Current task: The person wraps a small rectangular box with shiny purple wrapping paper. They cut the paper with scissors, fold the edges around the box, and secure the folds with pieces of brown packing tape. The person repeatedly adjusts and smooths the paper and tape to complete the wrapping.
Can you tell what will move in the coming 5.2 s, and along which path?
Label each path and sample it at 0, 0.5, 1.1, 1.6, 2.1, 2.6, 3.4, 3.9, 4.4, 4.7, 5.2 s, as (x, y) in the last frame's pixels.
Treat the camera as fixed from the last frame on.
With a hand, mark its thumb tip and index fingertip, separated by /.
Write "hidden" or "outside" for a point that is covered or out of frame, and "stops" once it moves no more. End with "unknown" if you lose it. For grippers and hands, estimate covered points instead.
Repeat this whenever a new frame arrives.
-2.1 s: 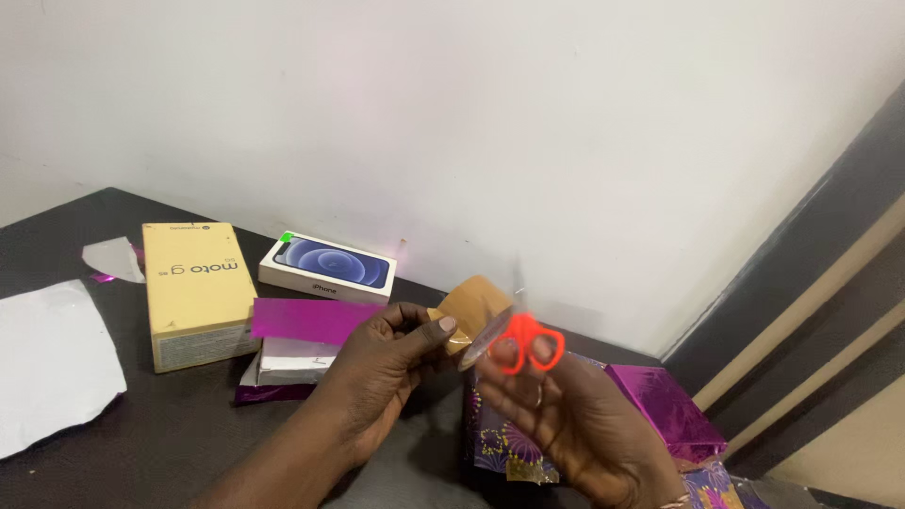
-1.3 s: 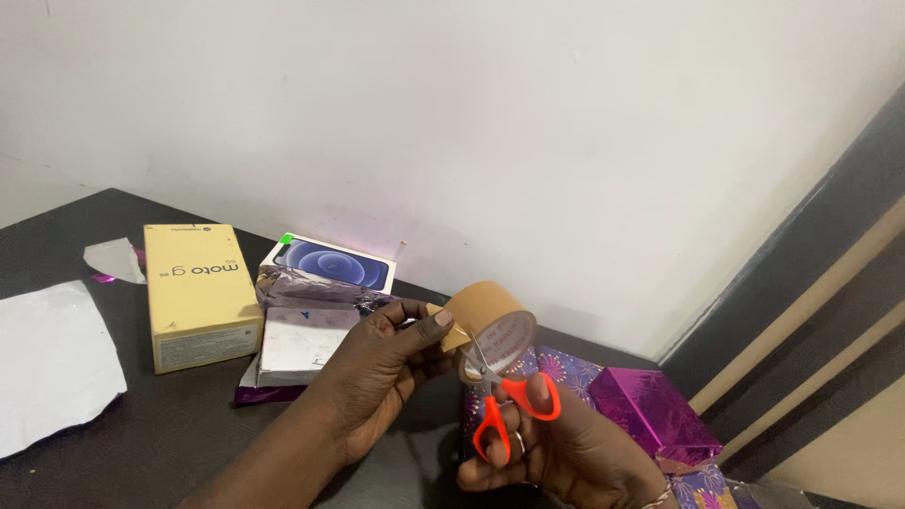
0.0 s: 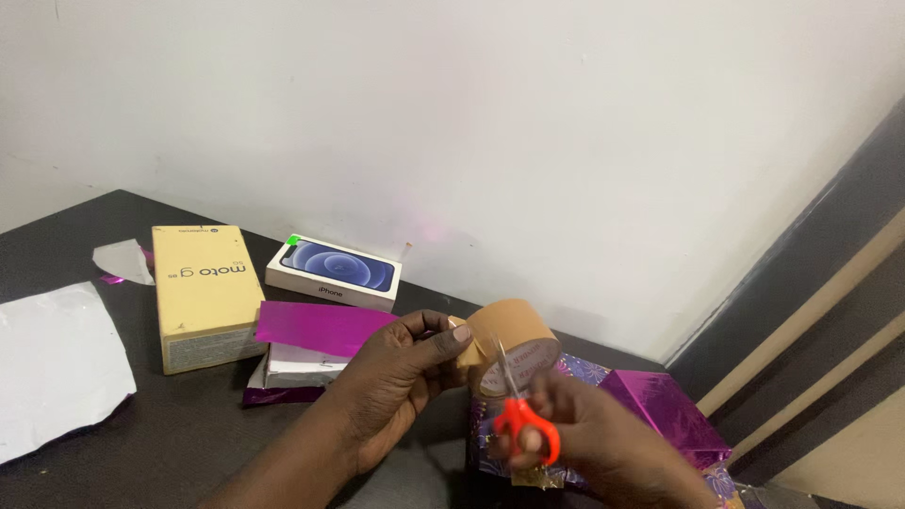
orange-handled scissors: (516, 410) (576, 350) (559, 390) (557, 393) (556, 396) stops
roll of brown packing tape: (512, 348) (512, 354) (514, 366) (521, 363) (538, 374) (586, 327) (535, 353) stops
small box in shiny purple wrapping paper: (311, 351) (311, 351) (311, 351) (311, 351) (311, 351) (311, 351) (311, 351) (311, 351) (329, 354) (331, 356) (320, 358)
small piece of brown tape: (465, 349) (467, 348) (469, 356) (472, 352) (481, 363) (479, 357) (467, 349) (517, 333) (458, 353) (447, 364) (365, 388)
left hand: (465, 327)/(463, 336) (468, 330)/(466, 337) (473, 339)/(467, 341) (470, 337)/(468, 338) (482, 351)/(474, 349) (476, 338)/(477, 347) (465, 327)/(464, 350) (436, 325)/(411, 345) (293, 403)/(315, 338) (306, 395)/(326, 343) (304, 401)/(329, 346)
right hand: (521, 437)/(530, 412) (576, 368)/(592, 363) (560, 370)/(571, 370) (554, 358)/(573, 339) (568, 320)/(535, 338) (551, 352)/(578, 328) (483, 363)/(476, 335) (533, 332)/(531, 326) (473, 351)/(473, 354) (455, 360)/(455, 361) (375, 383)/(387, 367)

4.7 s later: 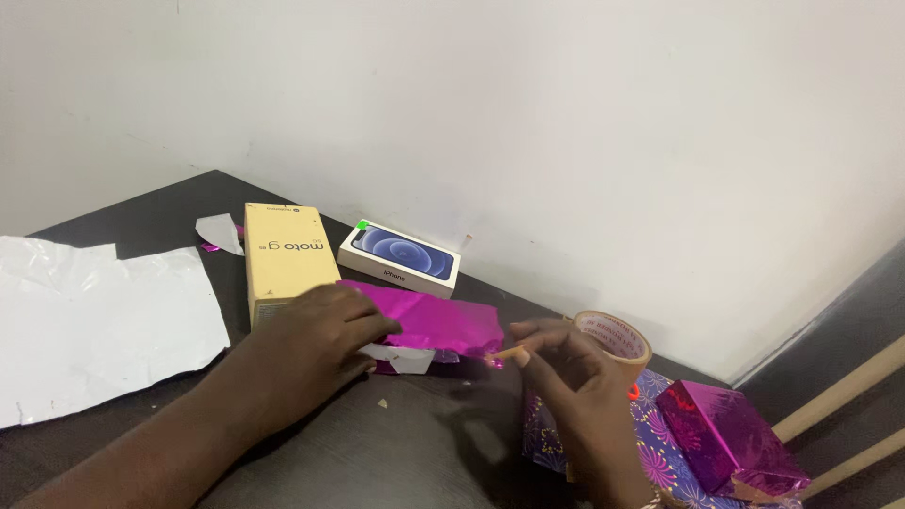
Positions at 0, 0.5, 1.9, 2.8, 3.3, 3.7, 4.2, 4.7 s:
small piece of brown tape: (508, 353) (430, 368) (402, 363) (400, 360) (400, 356) (399, 357) (402, 362) hidden
left hand: (379, 367)/(398, 323) (377, 372)/(402, 326) (395, 371)/(404, 328) (396, 366)/(402, 329) (397, 365)/(395, 334) (396, 364)/(391, 338) (402, 364)/(399, 337) (409, 369)/(410, 343)
right hand: (516, 351)/(515, 352) (441, 363)/(450, 351) (401, 369)/(447, 320) (397, 367)/(447, 326) (407, 353)/(455, 330) (428, 346)/(454, 334) (423, 374)/(433, 357) (423, 370)/(441, 359)

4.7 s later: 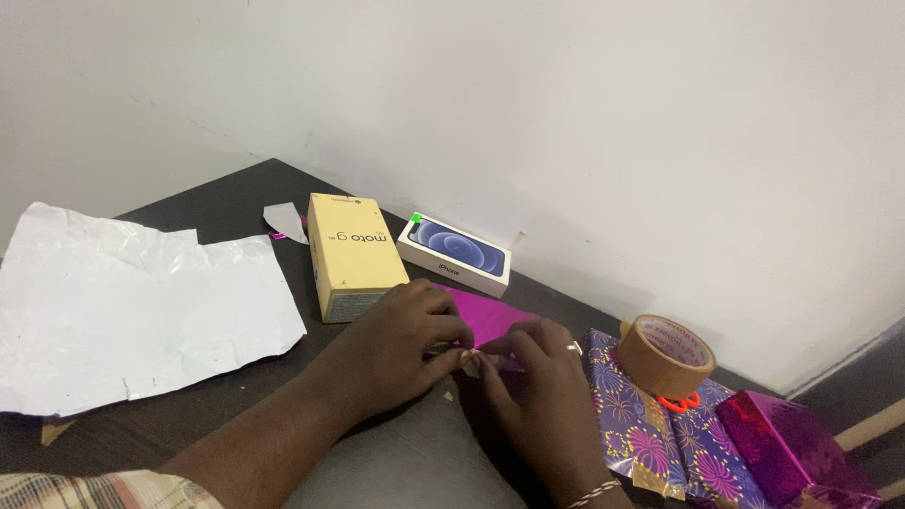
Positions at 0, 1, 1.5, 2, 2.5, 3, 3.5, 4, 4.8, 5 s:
small box in shiny purple wrapping paper: (478, 324) (474, 332) (460, 340) (501, 320) (526, 340) (529, 327) (547, 358) (587, 342) (603, 374) (603, 363)
small piece of brown tape: hidden hidden (454, 369) (506, 315) hidden hidden hidden hidden hidden hidden
left hand: (468, 361)/(468, 338) (460, 365)/(452, 325) (449, 324)/(431, 309) (440, 313)/(423, 291) (500, 263)/(472, 277) (520, 293)/(502, 297) (544, 331)/(531, 319) (501, 305)/(489, 313) (549, 328)/(547, 299) (578, 354)/(589, 323)
right hand: (480, 363)/(497, 354) (478, 372)/(501, 322) (463, 394)/(492, 302) (513, 343)/(566, 314) (575, 329)/(584, 339) (588, 321)/(566, 325) (586, 329)/(570, 333) (643, 330)/(636, 326) (633, 335)/(607, 340) (619, 339)/(589, 344)

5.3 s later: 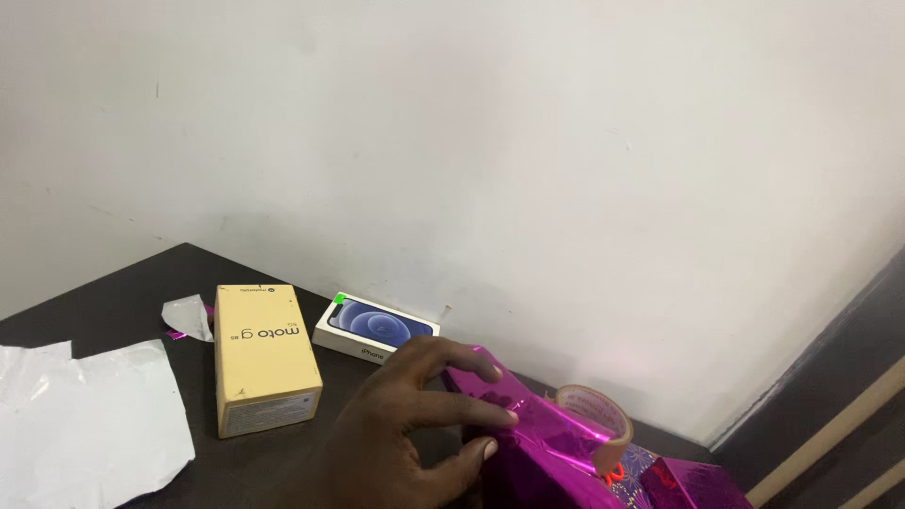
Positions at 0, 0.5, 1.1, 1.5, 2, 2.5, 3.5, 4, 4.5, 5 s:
small box in shiny purple wrapping paper: (526, 436) (516, 434) (482, 409) (428, 345) (431, 348) (428, 343) (434, 348) (442, 343) (436, 379) (437, 388)
left hand: (490, 456)/(508, 424) (486, 421)/(488, 361) (450, 386)/(466, 366) (427, 354)/(414, 318) (440, 371)/(436, 316) (437, 382)/(438, 319) (427, 379)/(448, 339) (418, 339)/(416, 311) (423, 351)/(426, 333) (425, 348)/(425, 322)
right hand: (541, 397)/(511, 399) (537, 397)/(500, 401) (503, 392)/(461, 403) (483, 393)/(484, 382) (445, 388)/(455, 349) (456, 379)/(460, 368) (463, 378)/(466, 363) (515, 355)/(566, 339) (504, 356)/(484, 361) (487, 371)/(479, 371)

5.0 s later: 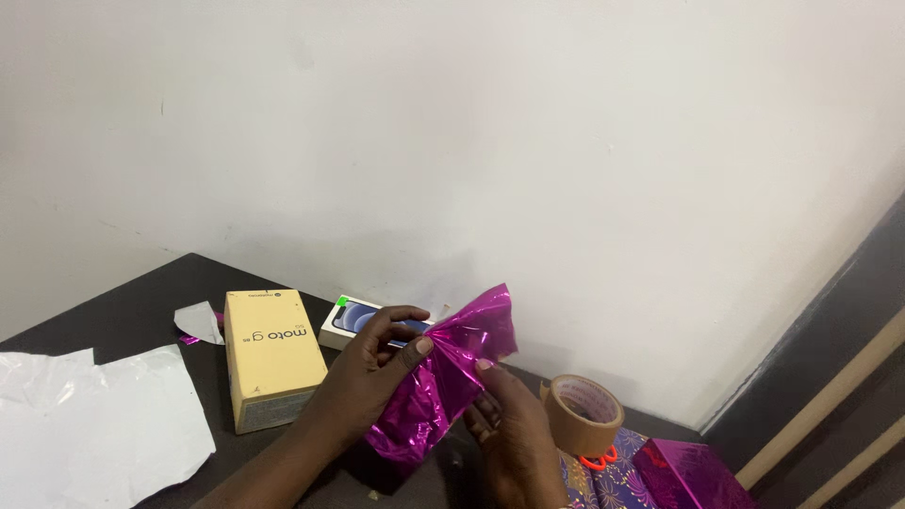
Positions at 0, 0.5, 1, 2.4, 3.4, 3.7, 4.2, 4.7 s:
small box in shiny purple wrapping paper: (438, 380) (438, 389) (429, 395) (433, 401) (426, 406) (431, 409) (430, 406) (443, 399)
left hand: (427, 343)/(425, 320) (429, 354)/(424, 331) (409, 326)/(400, 321) (432, 359)/(400, 355) (420, 341)/(423, 337) (420, 348)/(426, 363) (418, 349)/(419, 360) (432, 375)/(435, 358)
right hand: (485, 363)/(478, 364) (486, 363)/(486, 356) (463, 371)/(482, 352) (470, 366)/(482, 358) (467, 374)/(470, 354) (482, 372)/(489, 361) (489, 362)/(492, 338) (443, 387)/(486, 317)

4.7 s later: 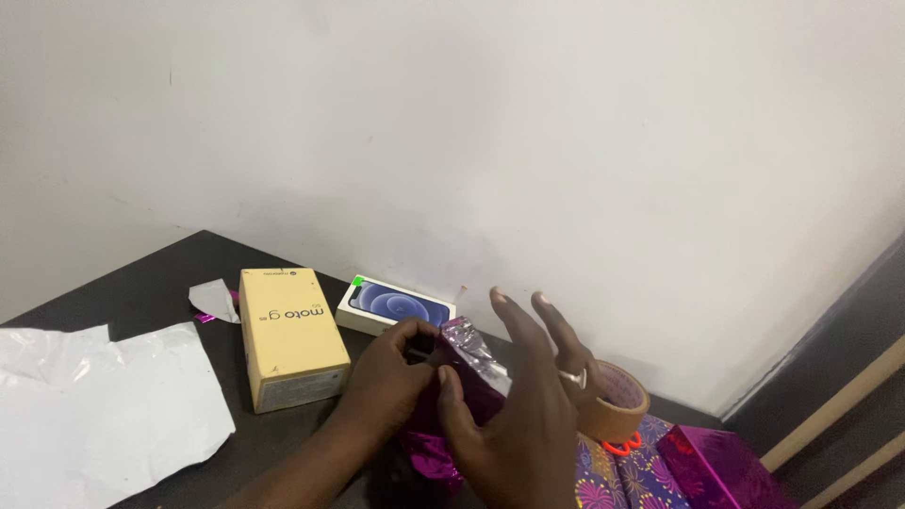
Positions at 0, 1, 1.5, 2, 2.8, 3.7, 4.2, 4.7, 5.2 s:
small box in shiny purple wrapping paper: (450, 392) (456, 406) (448, 406) (452, 406) (456, 397) (451, 393) (415, 410) (425, 383) (442, 365)
left hand: (439, 366)/(442, 349) (450, 356)/(445, 346) (449, 355)/(446, 345) (446, 369)/(456, 348) (444, 359)/(445, 351) (429, 346)/(437, 352) (404, 325)/(426, 344) (352, 301)/(399, 323) (456, 345)/(415, 326)
right hand: (453, 380)/(500, 308) (510, 355)/(537, 332) (463, 378)/(473, 344) (481, 394)/(474, 348) (504, 354)/(495, 357) (528, 353)/(509, 352) (462, 375)/(429, 375) (465, 380)/(439, 379) (457, 374)/(448, 358)

